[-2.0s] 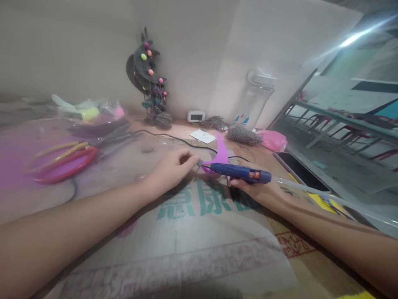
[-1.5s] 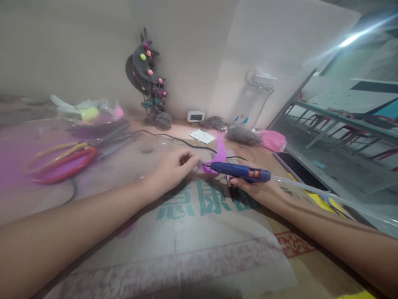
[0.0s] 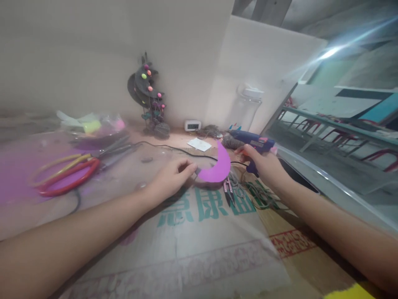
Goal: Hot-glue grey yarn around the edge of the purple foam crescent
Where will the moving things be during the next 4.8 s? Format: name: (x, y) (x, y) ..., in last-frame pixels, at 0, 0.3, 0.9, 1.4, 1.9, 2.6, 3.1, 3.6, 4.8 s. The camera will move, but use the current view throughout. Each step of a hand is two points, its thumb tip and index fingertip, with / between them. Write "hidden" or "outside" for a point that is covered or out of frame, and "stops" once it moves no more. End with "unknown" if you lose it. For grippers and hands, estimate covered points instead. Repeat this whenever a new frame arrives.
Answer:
purple foam crescent with grey yarn: (221, 169) (223, 169) (220, 163) (214, 151) (221, 167) (227, 180) (232, 183) (233, 183) (233, 179)
blue hot glue gun: (252, 142) (220, 131) (213, 135) stops
left hand: (197, 165)/(192, 176) (198, 166)/(194, 177) (195, 161)/(191, 172) (190, 154)/(186, 166) (199, 166)/(194, 177) (201, 170)/(194, 182) stops
right hand: (242, 146)/(237, 152) (217, 138)/(221, 141) (220, 140)/(219, 134) (202, 183)/(193, 175) (207, 189)/(201, 191) (233, 149)/(233, 153) (225, 159)/(218, 154) (228, 148)/(220, 152) (213, 172)/(207, 170)

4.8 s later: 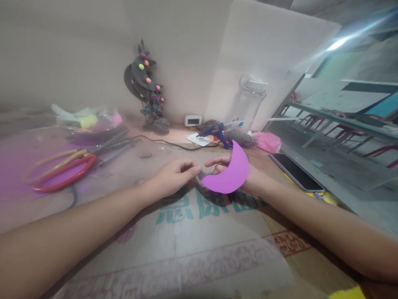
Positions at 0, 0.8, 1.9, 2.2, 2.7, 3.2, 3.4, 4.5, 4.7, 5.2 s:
purple foam crescent with grey yarn: (236, 176) (237, 180) (233, 154) (232, 155) (230, 155) (231, 155) (232, 154) (237, 180) (238, 182) (239, 183)
left hand: (202, 168)/(196, 179) (204, 171)/(198, 181) (202, 170)/(203, 152) (200, 169)/(204, 159) (200, 170)/(204, 162) (199, 169)/(204, 161) (197, 165)/(202, 149) (204, 171)/(199, 180) stops
right hand: (214, 168)/(208, 166) (213, 169)/(215, 170) (214, 166)/(217, 179) (213, 168)/(214, 181) (212, 168)/(215, 181) (214, 167)/(216, 181) (214, 165)/(217, 179) (210, 178)/(207, 176) stops

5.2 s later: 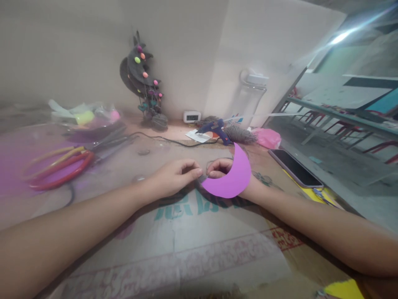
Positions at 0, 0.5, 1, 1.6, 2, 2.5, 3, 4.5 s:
purple foam crescent with grey yarn: (238, 179) (238, 180) (227, 153) (229, 147) (229, 147) (227, 146) (213, 139) (213, 151)
small metal thread snips: hidden hidden hidden hidden hidden hidden (229, 173) (215, 167)
left hand: (204, 171)/(199, 179) (204, 172)/(199, 180) (197, 157)/(193, 166) (202, 166)/(195, 173) (198, 164)/(194, 172) (202, 162)/(197, 171) (198, 156)/(192, 167) (201, 165)/(198, 174)
right hand: (208, 174)/(208, 175) (207, 172)/(211, 176) (215, 171)/(210, 156) (212, 163)/(216, 178) (213, 162)/(216, 177) (213, 161)/(218, 176) (225, 160)/(219, 162) (218, 170)/(209, 160)

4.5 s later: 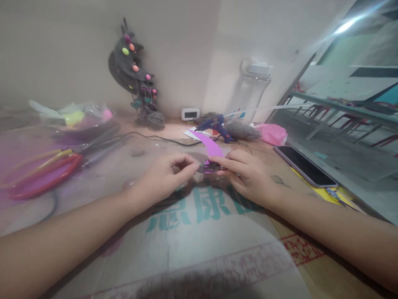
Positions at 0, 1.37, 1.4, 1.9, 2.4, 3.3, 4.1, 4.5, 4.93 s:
purple foam crescent with grey yarn: (213, 149) (214, 150) (214, 150) (216, 147) (215, 146) (216, 144) (208, 159) stops
right hand: (219, 171)/(209, 160) (218, 173)/(216, 169) (218, 173)/(216, 169) (218, 173)/(216, 168) (218, 172)/(216, 169) (216, 174)/(215, 162) (216, 175)/(216, 168) stops

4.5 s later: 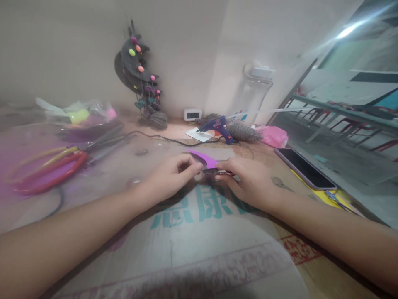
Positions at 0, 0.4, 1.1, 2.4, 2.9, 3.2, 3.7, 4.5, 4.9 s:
purple foam crescent with grey yarn: (210, 160) (211, 160) (209, 159) (212, 158) (209, 158) (210, 157) (221, 147) (225, 141) (230, 138)
small metal thread snips: (218, 173) (218, 173) (217, 172) (218, 172) (219, 172) (219, 172) (236, 162) (242, 147) (242, 150)
left hand: (204, 164)/(196, 178) (205, 164)/(195, 178) (204, 164)/(195, 178) (204, 164)/(195, 178) (203, 165)/(195, 178) (203, 165)/(195, 179) (201, 164)/(196, 176) (201, 165)/(198, 175) (199, 158)/(197, 167)
right hand: (218, 175)/(218, 170) (218, 175)/(218, 171) (218, 175)/(218, 170) (219, 175)/(218, 171) (218, 174)/(217, 171) (219, 174)/(217, 171) (223, 167)/(230, 159) (228, 149)/(235, 159) (225, 154)/(228, 161)

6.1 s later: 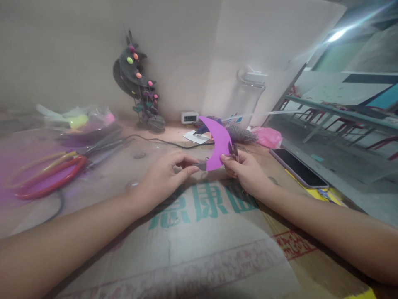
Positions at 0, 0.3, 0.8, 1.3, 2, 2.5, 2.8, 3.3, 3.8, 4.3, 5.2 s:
purple foam crescent with grey yarn: (222, 143) (224, 140) (234, 156) (219, 173) (235, 217) (244, 211) (243, 208) stops
small metal thread snips: (234, 152) (234, 152) (234, 175) (256, 203) (216, 170) (214, 176) stops
left hand: (198, 167)/(197, 167) (197, 165)/(201, 162) (195, 160)/(196, 159) (194, 160)/(193, 165) (200, 177)/(201, 180) stops
right hand: (220, 155)/(230, 165) (221, 156)/(229, 165) (217, 173)/(213, 173) (243, 212)/(234, 175) (216, 175)/(206, 166) (214, 180)/(207, 176) (214, 180)/(207, 175) (215, 176)/(208, 172) (214, 180)/(206, 177) stops

